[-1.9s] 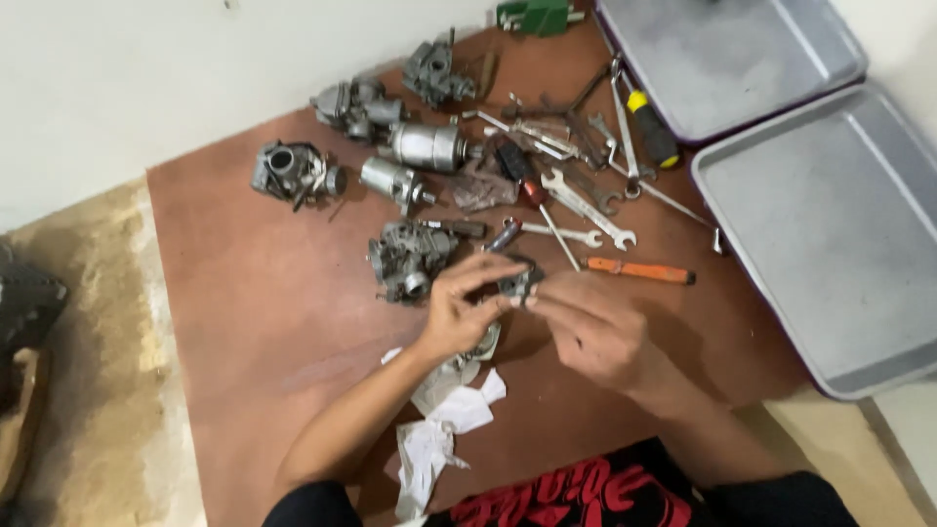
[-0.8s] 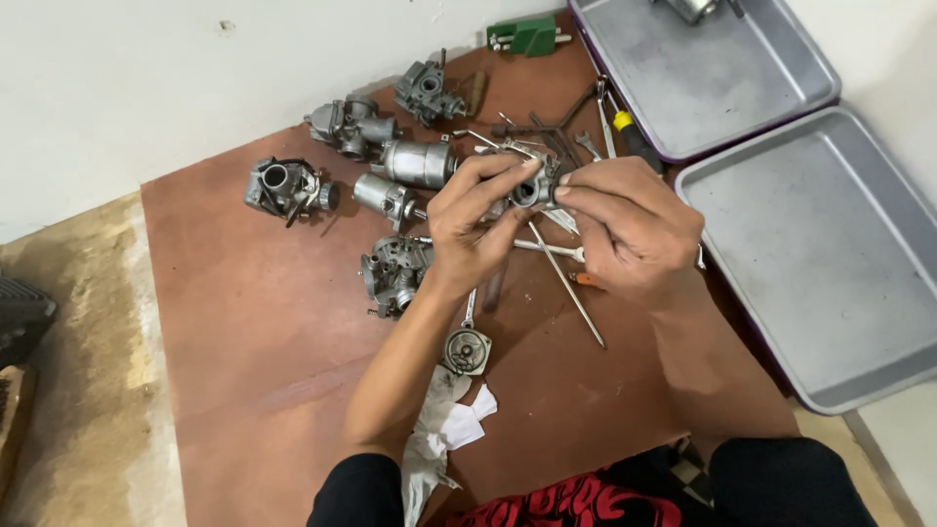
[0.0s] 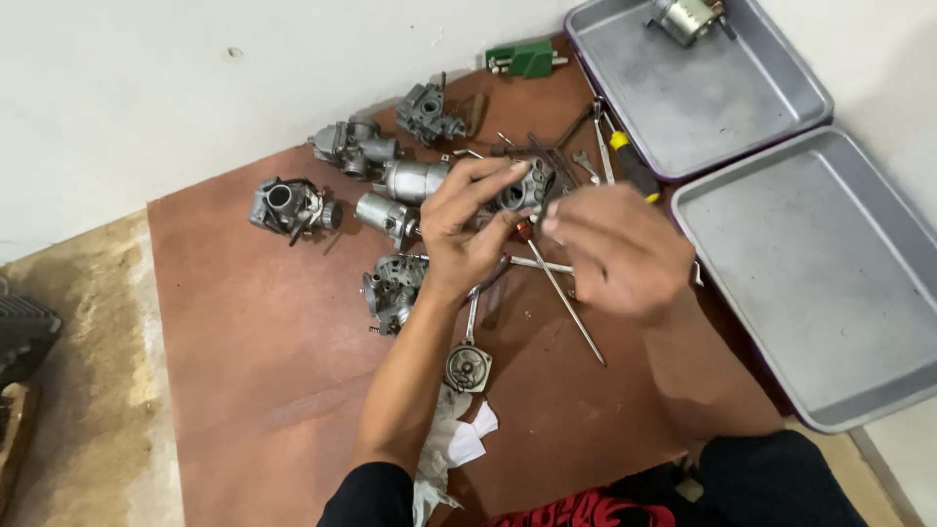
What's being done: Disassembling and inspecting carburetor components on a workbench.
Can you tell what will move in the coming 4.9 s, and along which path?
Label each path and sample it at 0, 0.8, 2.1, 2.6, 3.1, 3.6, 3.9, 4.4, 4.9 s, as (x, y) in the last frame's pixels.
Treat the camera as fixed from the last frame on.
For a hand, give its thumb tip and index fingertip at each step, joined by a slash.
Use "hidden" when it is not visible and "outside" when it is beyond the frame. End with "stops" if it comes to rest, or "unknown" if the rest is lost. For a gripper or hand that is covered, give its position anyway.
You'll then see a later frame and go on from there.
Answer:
dark strip of sandpaper: (548, 205) (553, 177) (556, 180) (562, 176) (559, 176) (558, 180) (548, 199) (552, 198) (554, 192)
left hand: (531, 200)/(522, 168) (530, 200)/(524, 170) (541, 216)/(539, 183) (548, 217)/(547, 182) (545, 221)/(543, 185) (543, 217)/(542, 182) (538, 212)/(538, 177) (533, 207)/(534, 172) (532, 206)/(530, 171)
right hand: (562, 211)/(549, 229) (569, 183)/(556, 196) (574, 190)/(551, 205) (577, 175)/(559, 193) (584, 176)/(558, 190) (573, 179)/(556, 193) (555, 206)/(547, 225) (567, 213)/(552, 217) (571, 191)/(553, 210)

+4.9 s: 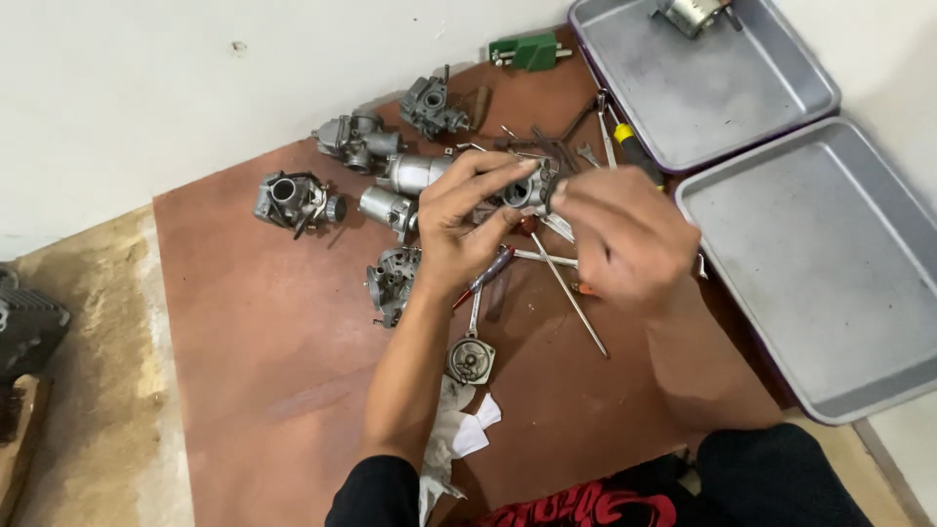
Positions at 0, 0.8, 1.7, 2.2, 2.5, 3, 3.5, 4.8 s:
left hand: (534, 201)/(532, 165) (529, 201)/(525, 166) (540, 213)/(539, 180) (542, 217)/(543, 183) (546, 216)/(546, 182) (551, 223)/(550, 186) (540, 209)/(542, 172) (545, 211)/(544, 176)

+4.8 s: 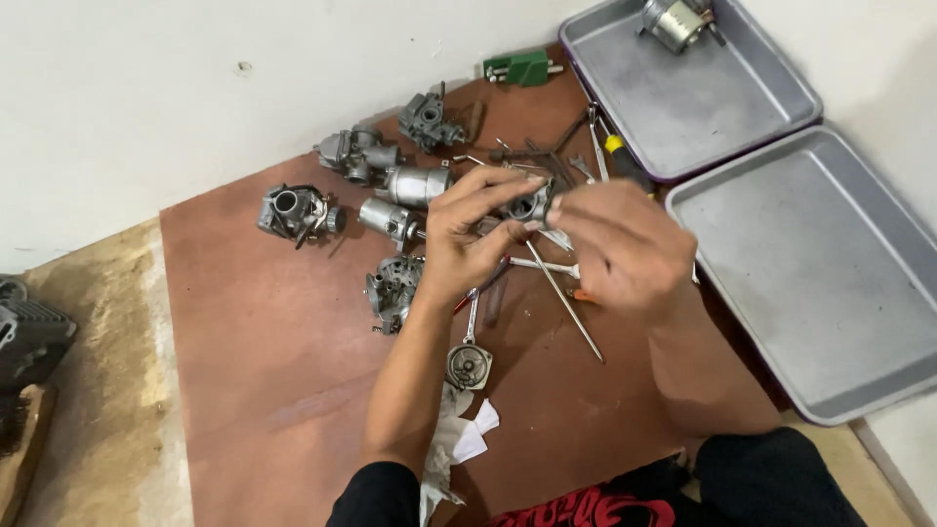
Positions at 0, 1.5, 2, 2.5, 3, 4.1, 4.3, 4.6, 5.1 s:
small gray metal carburetor part: (527, 202) (526, 203) (523, 199) (521, 192) (521, 195) (507, 219) (504, 224) (514, 228) (524, 196)
dark strip of sandpaper: (552, 202) (553, 185) (548, 202) (544, 205) (549, 201) (569, 186) (563, 188) (563, 211) (559, 192)
left hand: (540, 220)/(538, 186) (533, 211)/(534, 180) (531, 208)/(532, 177) (527, 203)/(527, 171) (528, 206)/(525, 174) (497, 234)/(512, 195) (492, 236)/(510, 200) (503, 242)/(520, 203) (514, 211)/(517, 178)
right hand: (573, 206)/(553, 219) (576, 185)/(561, 198) (565, 210)/(547, 219) (554, 212)/(547, 229) (569, 206)/(550, 217) (599, 185)/(592, 195) (590, 192)/(585, 201) (583, 210)/(569, 223) (573, 179)/(566, 185)

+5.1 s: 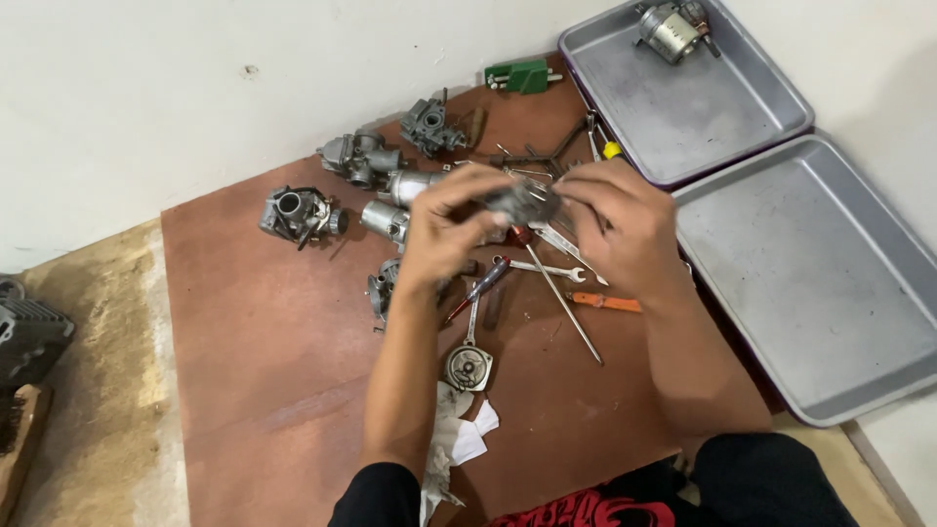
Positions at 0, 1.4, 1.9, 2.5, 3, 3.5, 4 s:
small gray metal carburetor part: (523, 202) (435, 171) (435, 169) (449, 171) (494, 192) (498, 193) (499, 204)
dark strip of sandpaper: (558, 198) (516, 320) stops
dirty brown rag: hidden (468, 230) (471, 226) (511, 206) (524, 223) (530, 228) (528, 237)
left hand: (513, 217)/(516, 184) (437, 184)/(424, 148) (439, 184)/(424, 148) (454, 185)/(439, 151) (505, 209)/(503, 174) (506, 211)/(505, 177) (510, 221)/(513, 191)
right hand: (571, 185)/(564, 191) (477, 231)/(475, 221) (479, 240)/(482, 232) (525, 175)/(522, 168) (508, 202)/(512, 178) (500, 224)/(509, 175) (515, 189)/(531, 192)

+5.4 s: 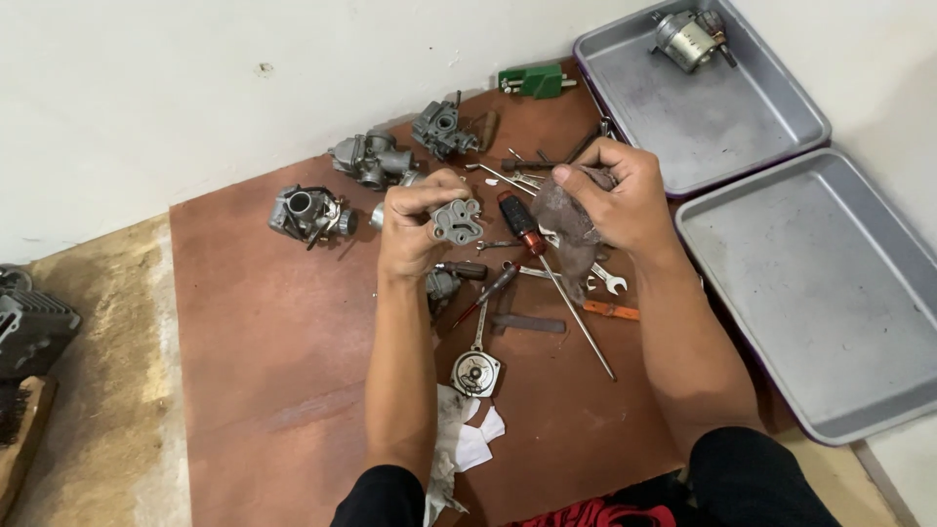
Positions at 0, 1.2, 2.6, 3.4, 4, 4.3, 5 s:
small gray metal carburetor part: (457, 221) (438, 263) (455, 236) (453, 249) (454, 264) (453, 267) (491, 255)
dirty brown rag: (568, 227) (558, 226) (555, 226) (555, 228) (552, 229) (552, 229) (561, 245)
left hand: (448, 232)/(462, 194) (434, 257)/(453, 242) (442, 231)/(474, 219) (440, 237)/(476, 239) (439, 252)/(479, 258) (437, 255)/(477, 261) (474, 245)/(503, 240)
right hand: (556, 172)/(568, 181) (544, 187)/(554, 194) (538, 189)/(550, 194) (538, 190)/(549, 197) (537, 195)/(549, 198) (537, 196)/(547, 198) (542, 243)/(549, 215)

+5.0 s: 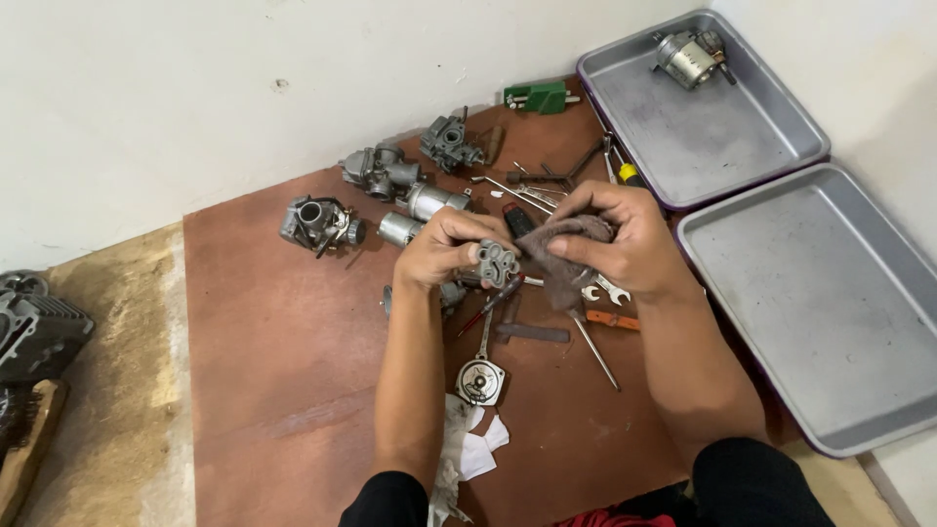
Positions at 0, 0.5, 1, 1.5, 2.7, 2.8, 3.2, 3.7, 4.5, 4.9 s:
small gray metal carburetor part: (495, 265) (502, 252) (485, 219) (490, 227) (508, 241) (512, 241) stops
dark strip of sandpaper: (533, 332) (533, 332) (501, 331) (516, 258) (519, 253) (520, 253) (530, 249) (525, 253) (535, 248) (532, 245)
dirty brown rag: (564, 255) (560, 233) (532, 288) stops
left hand: (478, 254)/(507, 250) (493, 240)/(511, 232) (475, 218)/(489, 199) (482, 228)/(495, 207) (505, 252)/(516, 223) (508, 252)/(519, 223) (518, 250)/(531, 224) (509, 259)/(522, 235) (520, 246)/(528, 223) (514, 242)/(524, 222)
right hand: (545, 253)/(552, 226) (546, 233)/(554, 222) (507, 340)/(505, 325) (524, 265)/(510, 264) (513, 242)/(495, 203) (515, 243)/(496, 201) (522, 241)/(513, 212) (521, 261)/(507, 218) (529, 229)/(518, 211) (526, 229)/(510, 212)

